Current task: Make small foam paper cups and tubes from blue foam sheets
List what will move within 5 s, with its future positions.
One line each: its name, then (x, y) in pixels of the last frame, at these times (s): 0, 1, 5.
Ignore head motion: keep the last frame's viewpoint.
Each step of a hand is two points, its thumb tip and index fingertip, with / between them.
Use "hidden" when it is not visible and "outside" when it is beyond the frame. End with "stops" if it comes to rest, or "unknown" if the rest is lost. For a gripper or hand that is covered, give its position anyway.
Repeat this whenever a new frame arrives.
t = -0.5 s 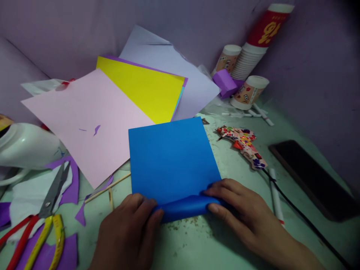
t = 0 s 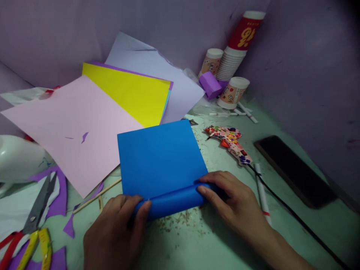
blue foam sheet: (161, 171) (161, 182) (169, 174)
left hand: (146, 204)/(143, 202) (143, 219)/(140, 217) unknown
right hand: (200, 187)/(198, 182) (205, 198)/(202, 190) (215, 183)/(209, 173)

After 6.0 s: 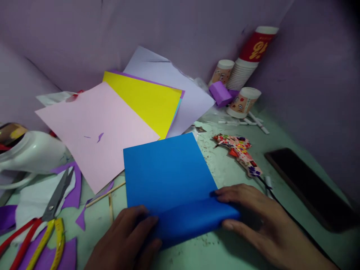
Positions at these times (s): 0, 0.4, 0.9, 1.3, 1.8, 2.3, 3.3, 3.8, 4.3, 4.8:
blue foam sheet: (170, 191) (170, 189) (171, 190) (169, 188) (169, 186) (170, 185) (172, 201) (172, 242) (164, 223) (171, 224)
right hand: (223, 221)/(217, 200) (220, 211)/(211, 200) (221, 213)/(211, 202) (217, 202)/(210, 198) (214, 198)/(211, 199) (216, 199)/(212, 199) (223, 257)/(213, 217) outside outside outside

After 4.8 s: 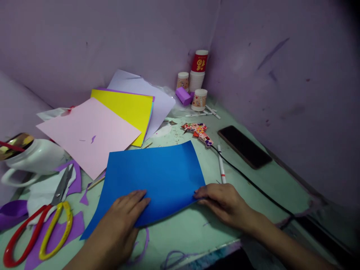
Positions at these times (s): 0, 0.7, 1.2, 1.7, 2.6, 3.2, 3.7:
blue foam sheet: (152, 184) (157, 174) (156, 175) (164, 181) (154, 176) (150, 178) (153, 176)
left hand: (131, 221)/(150, 201) (116, 182)/(113, 191) (113, 182)/(110, 190) (133, 229)/(145, 211) (127, 217)/(126, 224) (128, 220)/(121, 204) (148, 223)/(148, 210)
right hand: (202, 201)/(196, 200) (202, 178)/(196, 178) (197, 191)/(194, 168) (176, 247)/(156, 212) (192, 199)/(194, 171) (182, 201)/(168, 195) (181, 203)/(171, 200)

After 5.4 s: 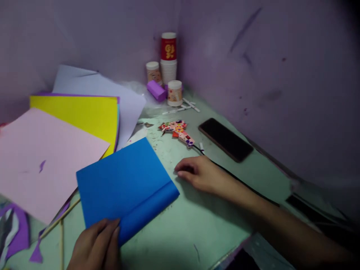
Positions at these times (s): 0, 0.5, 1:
blue foam sheet: (127, 191) (135, 180) (131, 192)
right hand: (178, 174)/(173, 174) (173, 185)/(169, 178) (177, 183)/(171, 184)

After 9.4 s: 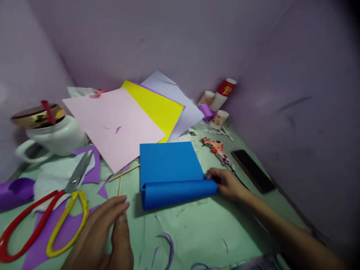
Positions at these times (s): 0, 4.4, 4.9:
blue foam sheet: (172, 174) (179, 171) (172, 180)
left hand: (123, 214)/(129, 205) (191, 182)/(189, 178) unknown

